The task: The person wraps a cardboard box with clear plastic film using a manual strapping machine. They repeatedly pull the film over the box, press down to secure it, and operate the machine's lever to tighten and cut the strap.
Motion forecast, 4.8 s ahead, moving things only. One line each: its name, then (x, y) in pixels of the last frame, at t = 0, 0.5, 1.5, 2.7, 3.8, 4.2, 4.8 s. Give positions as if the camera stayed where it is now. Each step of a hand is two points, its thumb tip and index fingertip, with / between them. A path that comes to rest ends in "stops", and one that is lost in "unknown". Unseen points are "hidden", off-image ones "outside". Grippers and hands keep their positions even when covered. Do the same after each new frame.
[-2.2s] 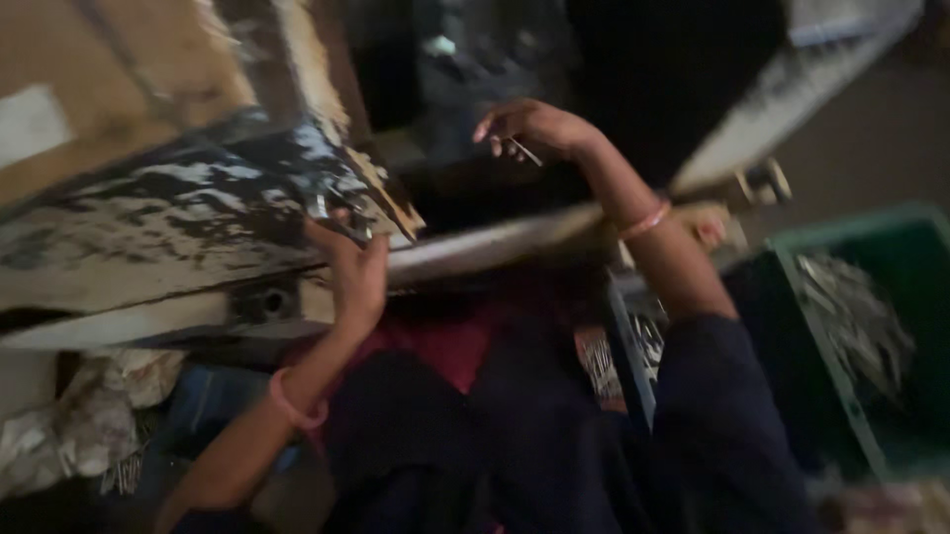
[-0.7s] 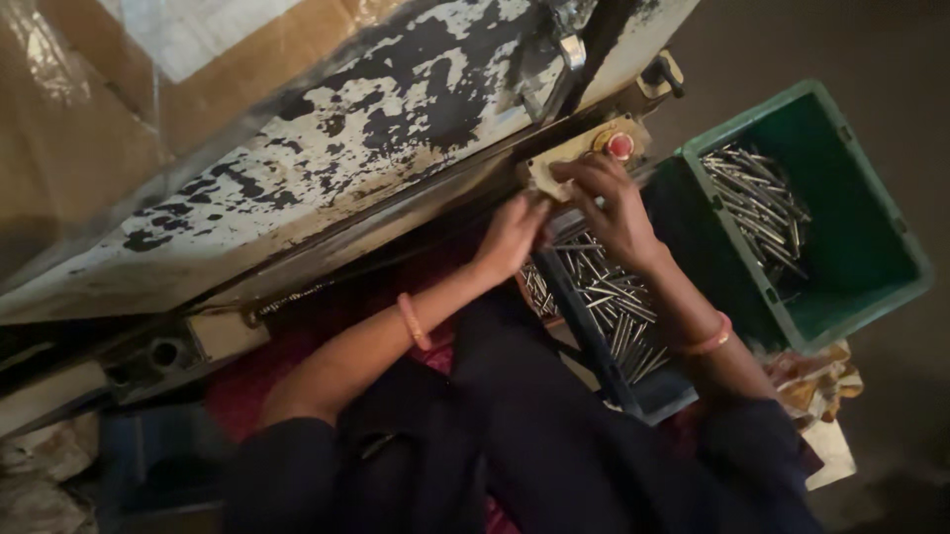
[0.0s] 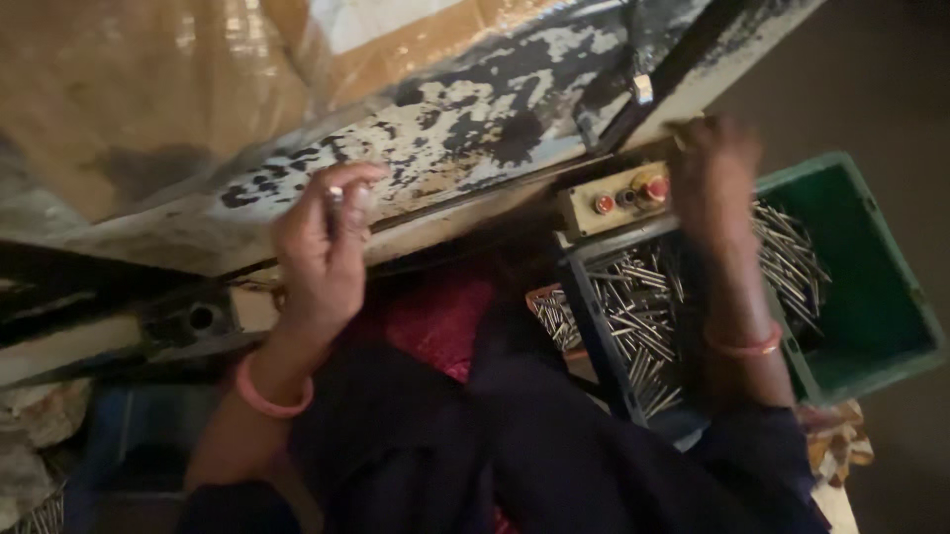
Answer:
thin steel rod: (335, 202) outside outside outside outside outside outside
left hand: (359, 184)/(376, 173) (63, 15)/outside (119, 15)/outside (123, 14)/outside (115, 16)/outside (126, 21)/outside (127, 19)/outside
right hand: (674, 157)/(668, 134) outside outside outside outside outside outside

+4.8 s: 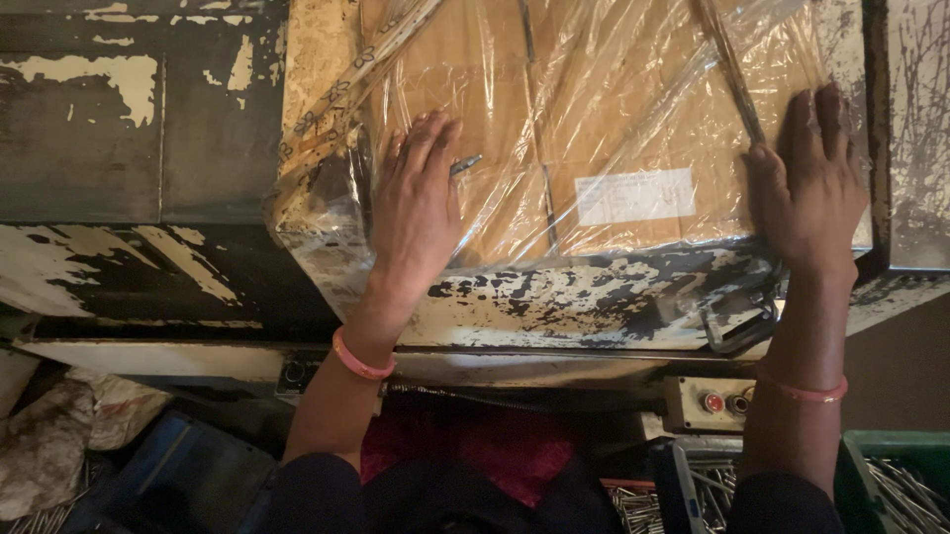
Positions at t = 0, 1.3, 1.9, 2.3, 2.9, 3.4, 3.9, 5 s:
sliding machine door covered with cardboard and film: (577, 202) (577, 202) (577, 202) (577, 202) (577, 202) (577, 202) (577, 202) (325, 194)
thin steel rod: (462, 165) (458, 164) (454, 164) (457, 164) (451, 165) (496, 206) hidden (710, 305)
left hand: (447, 175)/(449, 121) (443, 173)/(446, 121) (440, 173)/(442, 120) (444, 173)/(444, 122) (440, 172)/(440, 121) (480, 213)/(497, 157) (750, 349)/(768, 312) (583, 281)/(572, 303)
right hand: (764, 148)/(808, 91) (759, 146)/(803, 88) (756, 142)/(803, 86) (759, 144)/(806, 85) (754, 140)/(801, 84) (759, 183)/(790, 125) (717, 348)/(712, 337) (731, 300)/(709, 298)

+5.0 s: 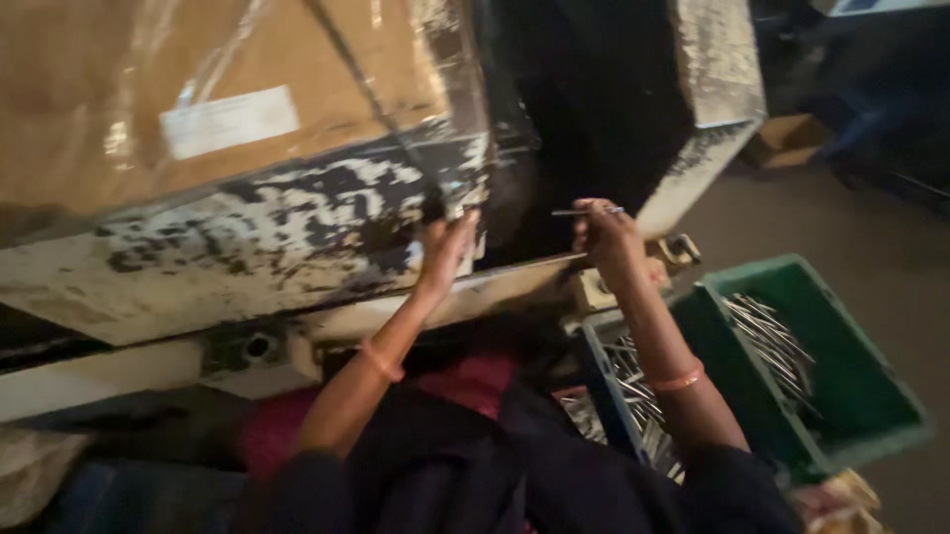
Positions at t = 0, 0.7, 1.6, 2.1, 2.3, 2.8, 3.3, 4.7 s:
sliding machine door covered with cardboard and film: (166, 136) outside outside outside outside outside outside outside
thin steel rod: (582, 212) (392, 84) hidden hidden hidden hidden hidden (359, 51)
thin steel rod: hidden (365, 56) (375, 65) hidden hidden hidden hidden (392, 164)
left hand: (472, 213)/(467, 236) (340, 286)/(342, 308) (346, 315)/(350, 319) (281, 360)/(275, 355) (233, 390)/(214, 388) (232, 399)/(227, 406) (227, 397)/(231, 405) (330, 301)/(294, 275)
right hand: (596, 203)/(580, 207) (369, 49)/(368, 37) (385, 30)/(370, 38) (354, 49)/(347, 35) (357, 53)/(357, 55) (356, 50)/(358, 71) (353, 46)/(352, 67) (391, 144)/(361, 142)

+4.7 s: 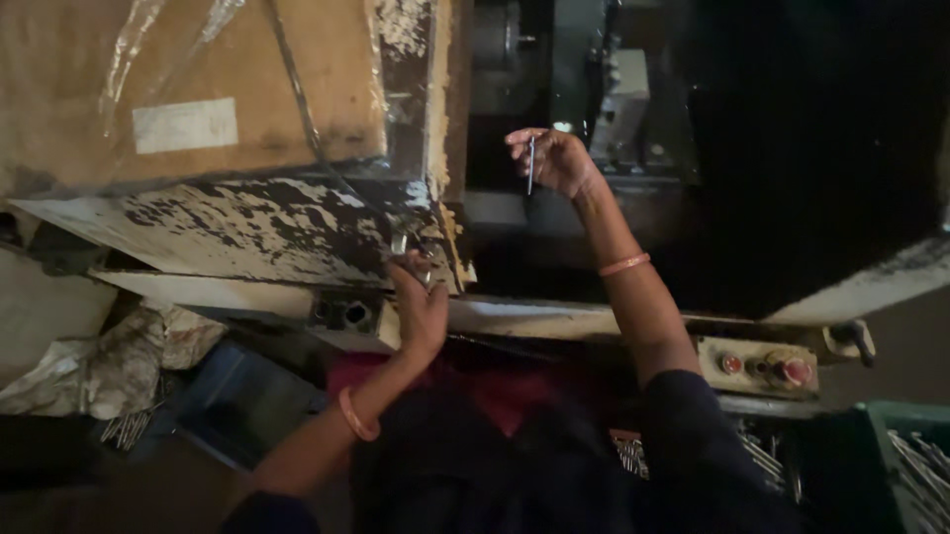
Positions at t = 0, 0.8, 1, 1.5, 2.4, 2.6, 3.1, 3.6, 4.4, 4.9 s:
sliding machine door covered with cardboard and film: (135, 131) (402, 143) (454, 146) (566, 172) (594, 152) stops
thin steel rod: hidden hidden hidden hidden hidden (711, 411) (600, 312) (492, 182) (495, 136) (498, 145)
left hand: (437, 285)/(412, 253) (537, 311)/(489, 265) (595, 331)/(562, 277) (744, 352)/(724, 272) (687, 413)/(699, 368) (687, 424)/(709, 398) (614, 317)/(623, 318) (500, 169)/(521, 138) (493, 136)/(486, 66) (493, 146)/(484, 75)
right hand: (534, 143)/(505, 135) (689, 328)/(698, 329) (726, 356)/(731, 356) (945, 455)/(938, 460) (718, 430)/(733, 431) (719, 422)/(734, 415) (739, 395)/(729, 368) (818, 282)/(813, 274) (758, 65)/outside (763, 66)/outside

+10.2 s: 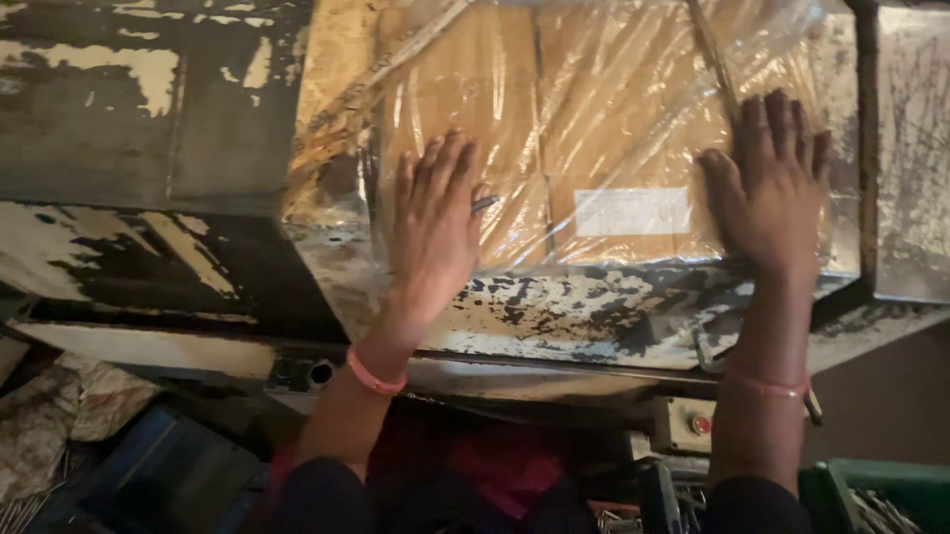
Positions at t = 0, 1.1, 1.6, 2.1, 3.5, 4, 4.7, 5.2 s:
sliding machine door covered with cardboard and film: (576, 212) (576, 212) (576, 212) (546, 198) (151, 179) (143, 184) (151, 201) (151, 201)
thin steel rod: (482, 205) (470, 212) (696, 370) (777, 381) (534, 193) hidden hidden hidden
left hand: (475, 198)/(466, 142) (478, 211)/(472, 149) (720, 374)/(751, 346) (750, 334)/(746, 335) (427, 312)/(424, 335) (432, 350)/(434, 362) (434, 365)/(437, 358) (310, 387)/(301, 388)
right hand: (711, 150)/(758, 94) (706, 176)/(752, 117) (677, 392)/(688, 350) (789, 399)/(795, 385) (527, 177)/(525, 175) (517, 93)/(525, 91) (537, 103)/(517, 115) (526, 117)/(514, 128)

